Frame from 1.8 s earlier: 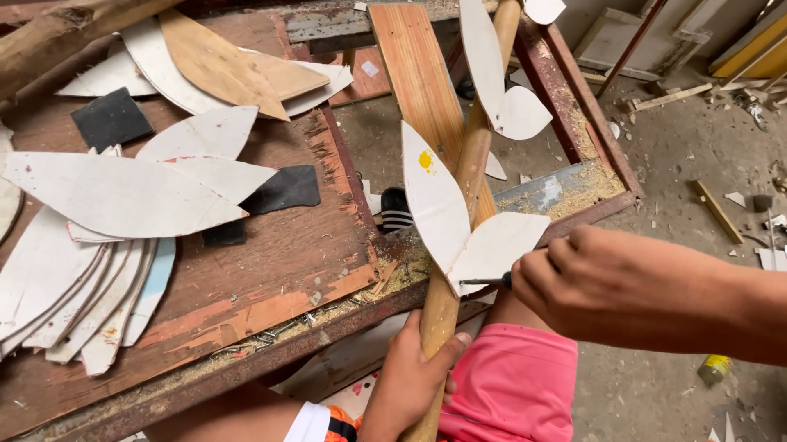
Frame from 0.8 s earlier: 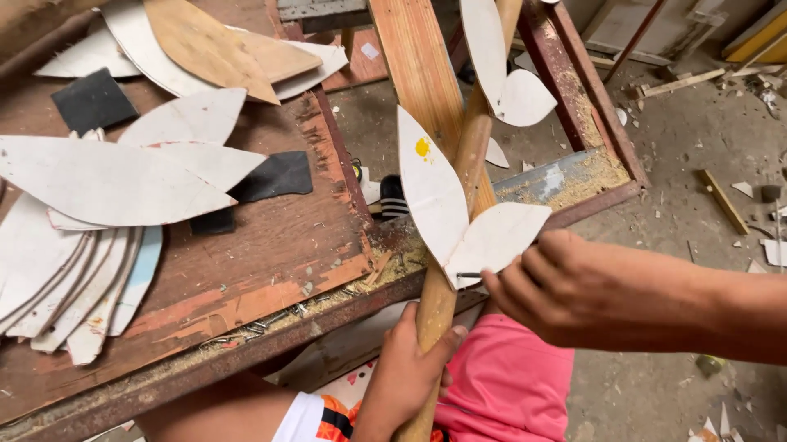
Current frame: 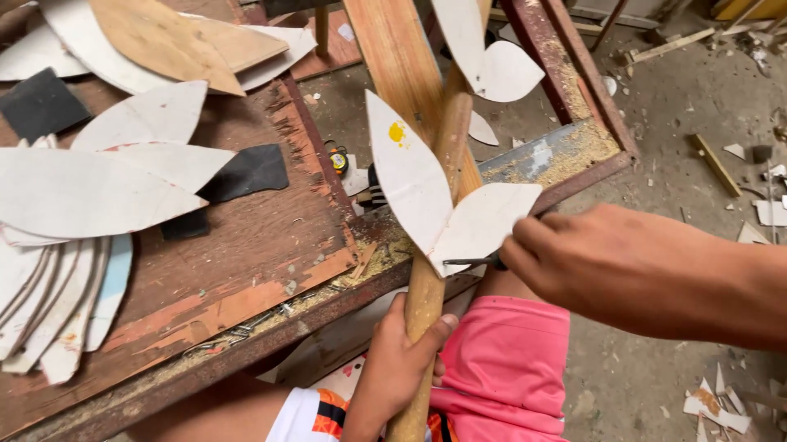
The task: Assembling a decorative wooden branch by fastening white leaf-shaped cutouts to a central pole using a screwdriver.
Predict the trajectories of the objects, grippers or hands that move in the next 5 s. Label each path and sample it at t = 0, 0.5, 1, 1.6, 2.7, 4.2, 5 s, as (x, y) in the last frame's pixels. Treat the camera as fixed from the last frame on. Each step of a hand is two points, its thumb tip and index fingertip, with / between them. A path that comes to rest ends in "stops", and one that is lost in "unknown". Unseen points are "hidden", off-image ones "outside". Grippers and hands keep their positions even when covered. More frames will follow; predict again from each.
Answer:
black-handled screwdriver: (494, 260) (505, 259) (496, 263) (513, 260) (512, 259) (549, 342) (550, 249)
wooden pole with white leaves attached: (451, 153) (446, 149) (450, 158) (450, 144) (449, 144) (474, 137) (503, 152)
white leaf cutout with yellow spot: (408, 176) (408, 176) (408, 176) (408, 176) (408, 176) (408, 176) (411, 232)
white leaf cutout with screw: (484, 225) (484, 225) (484, 225) (484, 225) (484, 225) (484, 225) (465, 217)
left hand: (452, 314)/(434, 317) (449, 307)/(419, 303) (451, 318)/(432, 320) (453, 311)/(430, 306) (451, 311)/(433, 313) (441, 308)/(403, 296) (427, 182)/(401, 177)
right hand: (555, 266)/(541, 263) (506, 258)/(539, 274) (555, 265)/(521, 250) (524, 264)/(542, 273) (562, 270)/(562, 261) (510, 326)/(510, 329) (496, 223)/(500, 246)

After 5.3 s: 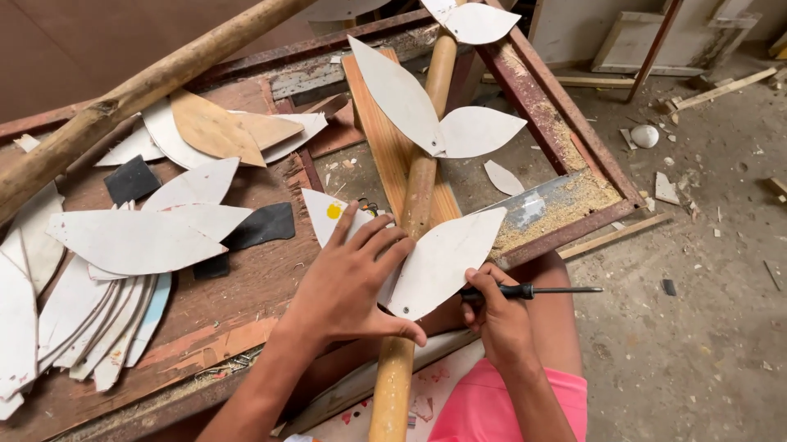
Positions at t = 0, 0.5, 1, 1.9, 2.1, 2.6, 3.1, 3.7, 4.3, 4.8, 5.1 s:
black-handled screwdriver: (523, 291) (514, 285) (519, 285) (515, 299) (519, 309) (517, 321) (513, 329) (518, 345) (518, 349) (524, 354) (498, 354)
wooden pole with white leaves attached: (418, 203) (418, 203) (421, 185) (403, 196) (405, 197) (403, 209) (398, 230) (398, 230) (398, 230) (404, 218) (406, 212)
white leaf cutout with yellow spot: (338, 227) (367, 243) (325, 292) stops
white leaf cutout with screw: (446, 260) (451, 266) (443, 268) (440, 283) (445, 289) (445, 297) (443, 306) (449, 314) (449, 320) (447, 316) (467, 246)
left hand: (427, 350)/(412, 242) (419, 315)/(440, 226) (440, 212)/(433, 203) (425, 213)/(420, 201) (424, 212)/(420, 200) (415, 204)/(398, 195) (390, 209)/(371, 214) (370, 214)/(353, 219) (355, 226)/(338, 237) unknown
right hand: (468, 271)/(480, 293) (470, 271)/(465, 270) (462, 271)/(463, 264) (461, 288)/(463, 283) (465, 297)/(469, 297) (464, 306)/(472, 310) (463, 312)/(472, 318) (466, 326)/(483, 342) (465, 332)/(486, 351) (487, 337)/(486, 345) (459, 340)/(449, 350)

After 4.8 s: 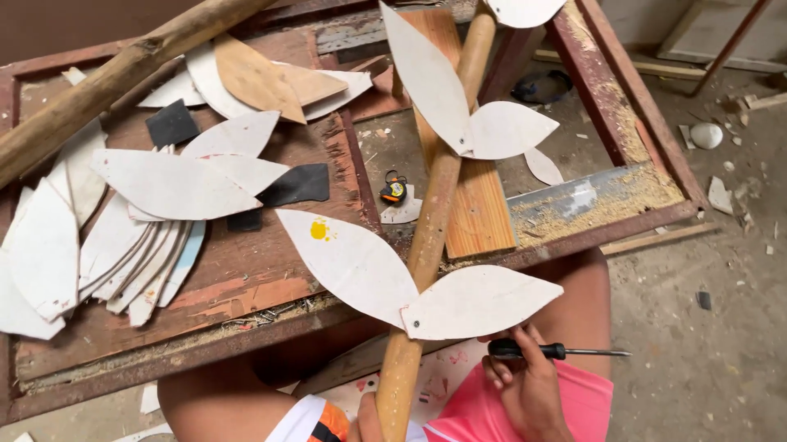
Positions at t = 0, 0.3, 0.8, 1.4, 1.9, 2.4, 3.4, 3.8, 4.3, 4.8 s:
black-handled screwdriver: (553, 351) (524, 347) (502, 356) (481, 349) (485, 339) (495, 334) (489, 349) (485, 344) (481, 331) (484, 342)
wooden pole with white leaves attached: (446, 195) (447, 190) (449, 181) (461, 162) (460, 151) stops
white leaf cutout with screw: (481, 302) (513, 228) stops
plain white leaf cutout: (250, 173) (250, 173) (250, 173) (250, 173) (250, 173) (250, 173) (250, 173) (44, 72) (200, 171) (243, 185)
right hand: (515, 329)/(513, 336) (485, 328)/(472, 336) (459, 344)/(463, 349) (446, 374)/(437, 374) (452, 340)/(445, 342) (461, 329)/(450, 337) (450, 348)/(449, 360) (447, 348)/(443, 360) (445, 338)/(441, 348) (448, 344)/(447, 361)

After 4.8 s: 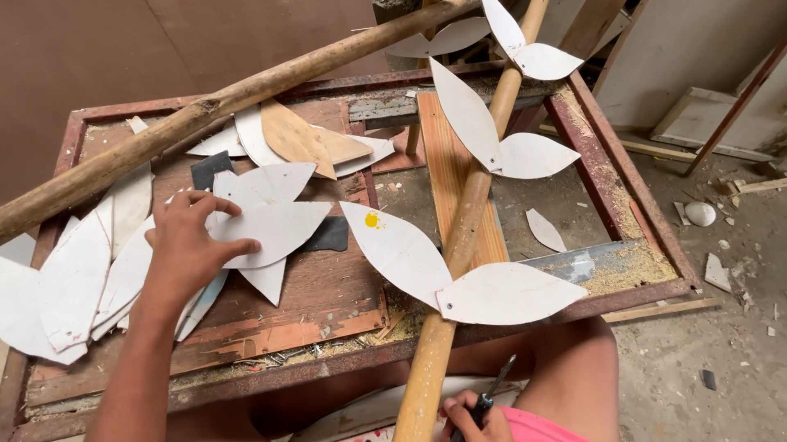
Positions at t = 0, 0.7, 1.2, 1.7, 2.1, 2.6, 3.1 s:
black-handled screwdriver: (483, 401) (480, 405) (478, 396) (489, 361) (505, 315) (568, 301) (572, 295)
long white leaf cutout: (261, 270) (261, 270) (230, 269) (231, 314) (406, 344) (458, 309) (462, 323)
plain white leaf cutout: (271, 231) (269, 247) (234, 256) (227, 342) (329, 352) (306, 248) (315, 282)
left hand: (259, 247)/(239, 221) (256, 271)/(223, 162) (232, 283)/(156, 215) (217, 346)/(184, 357) (337, 361)/(285, 368) (344, 319)/(349, 308) (351, 351)/(364, 353)
right hand: (447, 401)/(445, 419) (445, 404)/(446, 428) (444, 401)/(444, 417) (421, 402)/(436, 406) (453, 323)/(468, 303) (536, 290)/(535, 319) (537, 285)/(534, 299)

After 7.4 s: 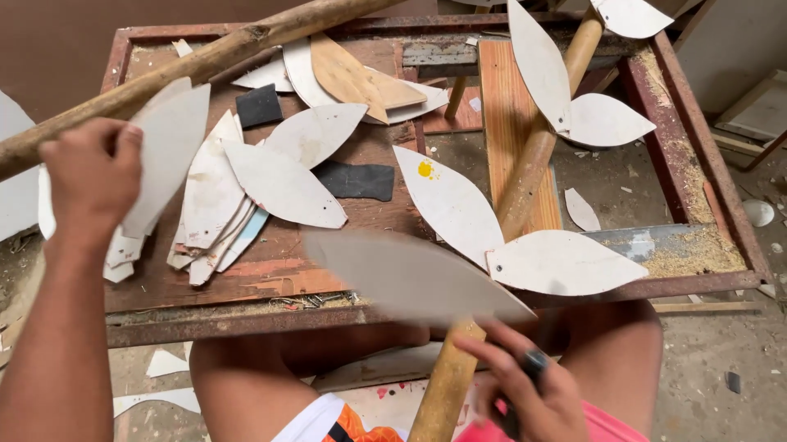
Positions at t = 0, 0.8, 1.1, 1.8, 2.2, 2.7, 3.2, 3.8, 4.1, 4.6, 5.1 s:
black-handled screwdriver: (531, 366) (498, 372) (497, 374) (497, 373) (518, 372) (559, 384) (547, 385) (548, 392) stops
long white leaf cutout: (418, 277) (320, 230) stops
cream leaf cutout: hidden (156, 144) (170, 146) (155, 41) (335, 197) (490, 350) (482, 355) (484, 362) stops
small stack of white leaf cutouts: (160, 160) (126, 201) (130, 220) (100, 199) stops
smudged white leaf cutout: (211, 184) (211, 184) (211, 184) (211, 184) (211, 184) (211, 184) (176, 167) (126, 122) (185, 167) (246, 199) (246, 199)
light blue leaf cutout: (246, 237) (246, 237) (246, 237) (246, 237) (246, 237) (246, 237) (246, 237) (246, 237) (220, 201) (157, 160) (165, 175)
white leaf cutout with tan stripe: hidden hidden hidden hidden hidden hidden (229, 197) (229, 197) (229, 197) (229, 197) (211, 187)
left hand: (136, 133)/(137, 135) (173, 163)/(150, 154) (189, 157)/(149, 148) (133, 12)/(118, 14) (310, 151)/(302, 136) (258, 242)/(189, 224) (157, 193)/(155, 201) (143, 206)/(120, 180) (222, 247)/(145, 205) (191, 245)/(170, 228) (162, 242)/(139, 230)
right hand: (503, 362)/(476, 353) (467, 368)/(451, 347) (465, 371)/(451, 350) (465, 370)/(450, 350) (489, 367)/(469, 330) (524, 374)/(507, 362) (512, 375)/(497, 367) (514, 382)/(501, 379) stops

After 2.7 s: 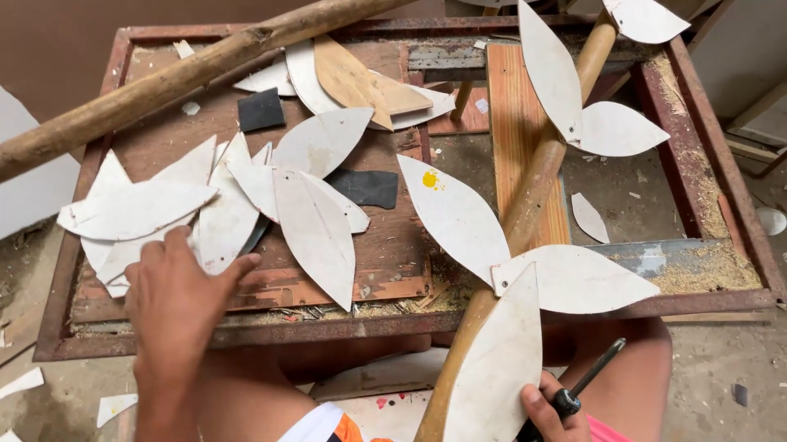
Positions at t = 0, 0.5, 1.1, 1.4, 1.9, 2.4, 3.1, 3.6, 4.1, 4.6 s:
black-handled screwdriver: (567, 400) (555, 400) (555, 407) (549, 406) (554, 408) (553, 408) (563, 414) (589, 435) (594, 424) (616, 404)
cream leaf cutout: (496, 362) (487, 367) (489, 373) (484, 371) (488, 369) (487, 373) (493, 379) (534, 392) (534, 382) (544, 374)
smudged white leaf cutout: (226, 209) (177, 174) (127, 127) (187, 172) (250, 203) stops
light blue leaf cutout: (244, 236) (244, 236) (244, 236) (215, 220) (150, 176) (163, 186) (169, 187) (185, 180) (203, 171) (225, 161)
white leaf cutout with tan stripe: hidden (232, 201) (232, 201) (232, 201) (232, 201) (214, 190) (194, 196) (265, 217) (346, 240) (440, 267)
left hand: (261, 249)/(191, 229) (159, 197)/(158, 204) (145, 212)/(122, 183) (224, 253)/(147, 209) (192, 252)/(171, 234) (163, 248)/(140, 235) (206, 244)/(165, 227) unknown
right hand: (531, 388)/(513, 375) (518, 389)/(502, 379) (519, 395)/(506, 391) (514, 395)/(501, 390) (520, 397)/(505, 390) (516, 398)/(506, 393) (522, 412)/(516, 394) (555, 437)/(553, 412) (559, 415)/(563, 394) (579, 387)/(577, 378)

